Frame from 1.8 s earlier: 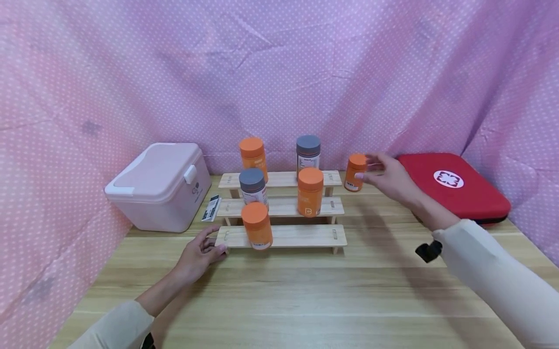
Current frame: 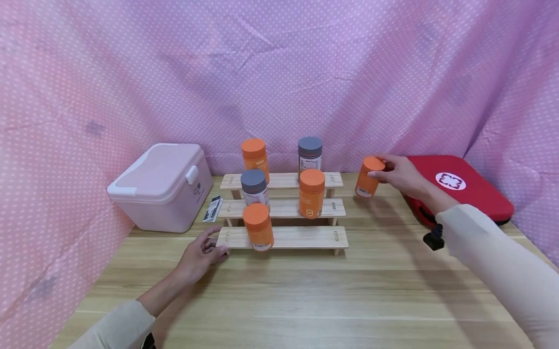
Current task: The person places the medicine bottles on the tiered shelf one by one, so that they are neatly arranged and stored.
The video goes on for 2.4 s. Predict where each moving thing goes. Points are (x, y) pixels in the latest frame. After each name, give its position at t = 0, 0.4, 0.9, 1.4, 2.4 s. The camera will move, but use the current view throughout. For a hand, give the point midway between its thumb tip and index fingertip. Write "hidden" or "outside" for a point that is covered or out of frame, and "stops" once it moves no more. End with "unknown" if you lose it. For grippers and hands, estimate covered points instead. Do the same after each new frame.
orange medicine bottle: (369, 177) (378, 188) (370, 207) (331, 224) (315, 226)
right hand: (370, 165) (380, 177) (373, 196) (330, 214) (310, 220)

